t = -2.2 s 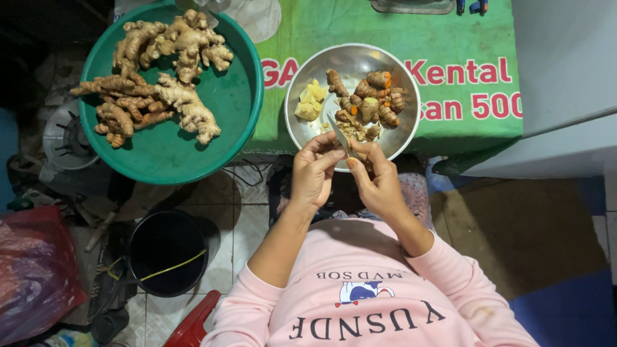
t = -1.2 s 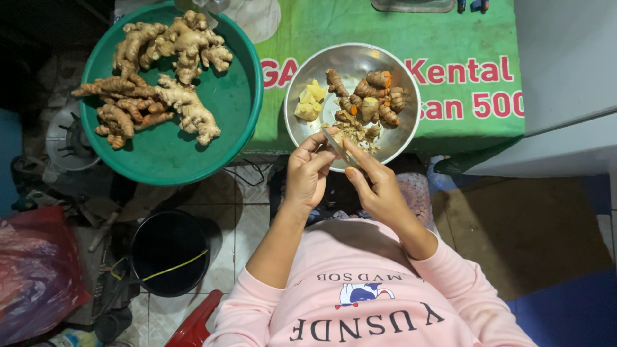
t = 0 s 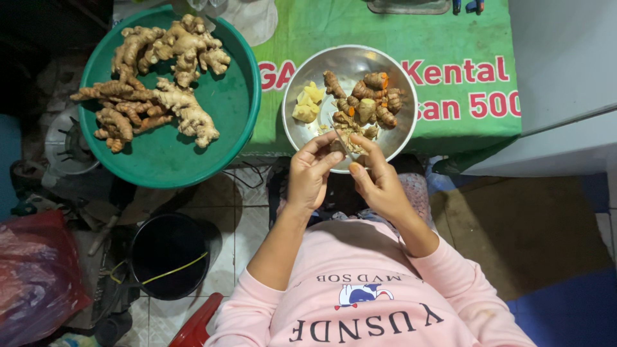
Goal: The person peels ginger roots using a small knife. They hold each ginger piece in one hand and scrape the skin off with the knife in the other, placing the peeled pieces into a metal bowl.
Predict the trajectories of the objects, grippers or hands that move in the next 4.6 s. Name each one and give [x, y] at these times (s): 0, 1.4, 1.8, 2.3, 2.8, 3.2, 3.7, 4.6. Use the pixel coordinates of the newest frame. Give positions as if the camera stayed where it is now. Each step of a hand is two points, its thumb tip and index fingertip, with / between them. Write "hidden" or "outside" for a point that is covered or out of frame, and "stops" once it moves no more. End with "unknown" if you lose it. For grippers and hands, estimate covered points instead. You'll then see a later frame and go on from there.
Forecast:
small metal knife: [351, 158] [357, 145] [345, 160] [347, 157] [363, 159] [361, 155] [349, 158] [355, 158]
right hand: [352, 167]/[353, 140] [357, 151]/[352, 125] [347, 172]/[346, 140] [348, 166]/[348, 148] [372, 146]/[361, 146] [362, 153]/[362, 138] [348, 168]/[348, 139] [355, 164]/[353, 142]

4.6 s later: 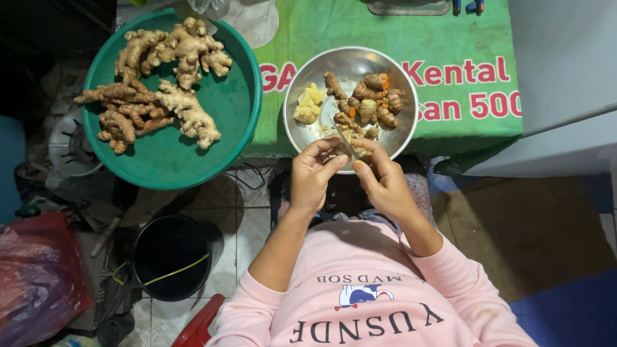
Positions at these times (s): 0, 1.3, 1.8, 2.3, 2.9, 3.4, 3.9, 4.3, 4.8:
small metal knife: [355, 157] [376, 134] [372, 144] [358, 154] [345, 155] [353, 151] [356, 148] [352, 150] [355, 154]
small partly peeled ginger piece: [342, 150] [327, 137] [332, 136] [336, 137] [343, 140] [339, 137] [346, 130] [341, 135] [340, 139]
left hand: [344, 159]/[340, 140] [330, 145]/[321, 126] [327, 139]/[326, 125] [334, 146]/[333, 126] [341, 159]/[342, 133] [339, 154]/[337, 127] [345, 150]/[345, 118] stops
right hand: [354, 163]/[352, 142] [366, 138]/[360, 134] [361, 144]/[372, 118] [357, 168]/[354, 143] [357, 175]/[355, 145] [357, 167]/[357, 137] [363, 166]/[362, 134] [356, 168]/[354, 138] [356, 169]/[353, 137]

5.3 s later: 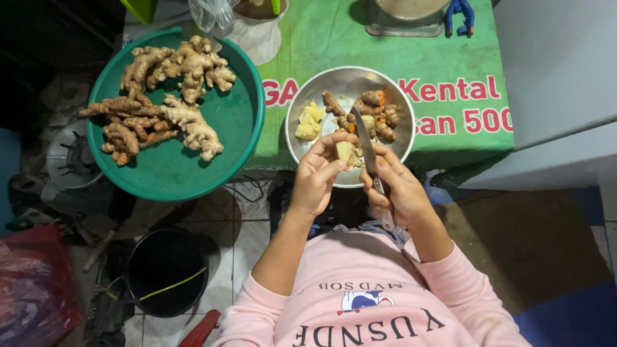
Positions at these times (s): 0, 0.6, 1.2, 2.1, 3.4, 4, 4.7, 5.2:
small metal knife: [371, 165] [380, 143] [345, 160] [352, 160] [347, 162] [357, 165] [358, 161] [344, 160]
small partly peeled ginger piece: [345, 151] [329, 144] [336, 146] [339, 148] [336, 151] [344, 154] [344, 151] [337, 149]
left hand: [344, 163]/[345, 138] [333, 155]/[325, 131] [335, 156]/[332, 134] [340, 159]/[338, 137] [337, 160]/[333, 139] [347, 164]/[343, 146] [340, 160]/[337, 139] [338, 156]/[338, 139]
right hand: [382, 161]/[366, 150] [369, 146]/[377, 122] [351, 174]/[349, 142] [353, 171]/[351, 144] [350, 177]/[350, 143] [361, 169]/[355, 155] [358, 169]/[360, 149] [348, 173]/[349, 145]

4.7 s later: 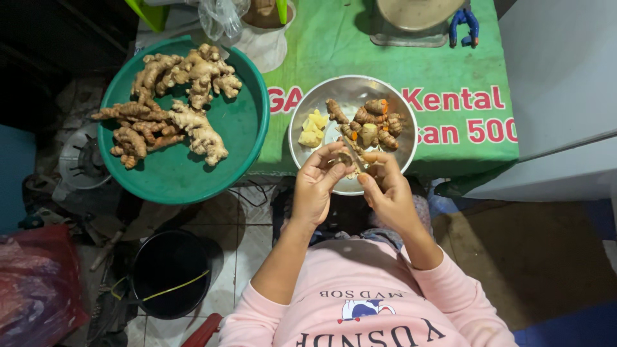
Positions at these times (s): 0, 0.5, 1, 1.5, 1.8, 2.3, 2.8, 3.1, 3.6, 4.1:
small metal knife: [361, 167] [347, 166] [349, 163] [363, 165] [348, 169] [346, 166] [351, 166] [355, 168] [366, 165] [349, 170]
right hand: [361, 176]/[363, 156] [351, 179]/[351, 152] [353, 175]/[354, 158] [366, 175]/[357, 153] [355, 183]/[352, 152] [350, 179]/[349, 160] [356, 180]/[354, 152] [360, 175]/[353, 155] [369, 171]/[359, 149] [355, 185]/[350, 158]

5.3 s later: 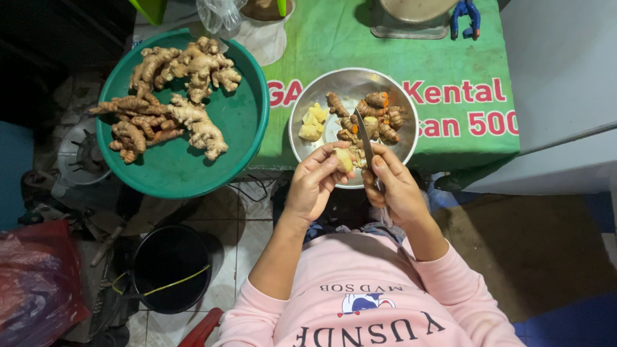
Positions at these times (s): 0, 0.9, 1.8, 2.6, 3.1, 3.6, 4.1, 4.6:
small metal knife: [370, 165] [355, 164] [362, 169] [368, 164] [363, 164] [348, 165] [350, 163] [349, 168]
small partly peeled ginger piece: [343, 160] [346, 163] [346, 159] [337, 153] [335, 150] [337, 150] [343, 156] [340, 151]
left hand: [333, 159]/[347, 145] [335, 158]/[342, 147] [342, 162]/[345, 147] [328, 158]/[330, 145] [331, 159]/[330, 137] [338, 163]/[334, 138] [345, 166]/[341, 144] [341, 163]/[338, 141]
right hand: [377, 160]/[364, 149] [357, 177]/[355, 155] [363, 175]/[355, 153] [373, 157]/[370, 156] [361, 167]/[358, 140] [348, 179]/[349, 144] [353, 172]/[353, 155] [353, 181]/[352, 147]

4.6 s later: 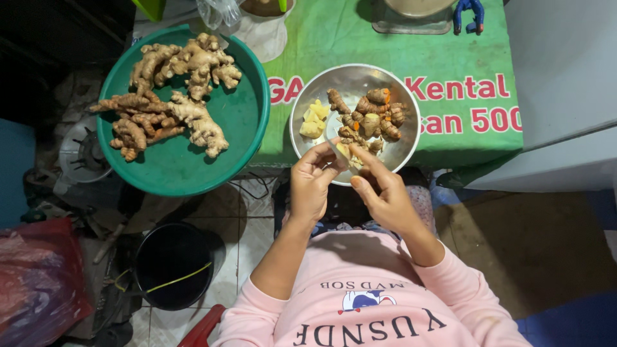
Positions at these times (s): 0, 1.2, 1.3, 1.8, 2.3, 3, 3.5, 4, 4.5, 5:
small metal knife: [351, 168] [372, 161] [368, 161] [348, 169] [347, 164] [358, 165] [370, 164] [372, 152] [351, 162] [350, 161]
left hand: [343, 163]/[339, 141] [342, 162]/[345, 146] [340, 162]/[341, 145] [338, 167]/[337, 145] [343, 167]/[340, 149] [349, 169]/[347, 151] [337, 160]/[337, 141] stops
right hand: [354, 181]/[354, 147] [376, 161]/[368, 142] [367, 169]/[365, 140] [350, 183]/[352, 147] [350, 173]/[355, 149] [363, 168]/[358, 159] [378, 153]/[369, 150] [376, 152]/[360, 162] [352, 173]/[353, 141] [350, 171]/[349, 145]

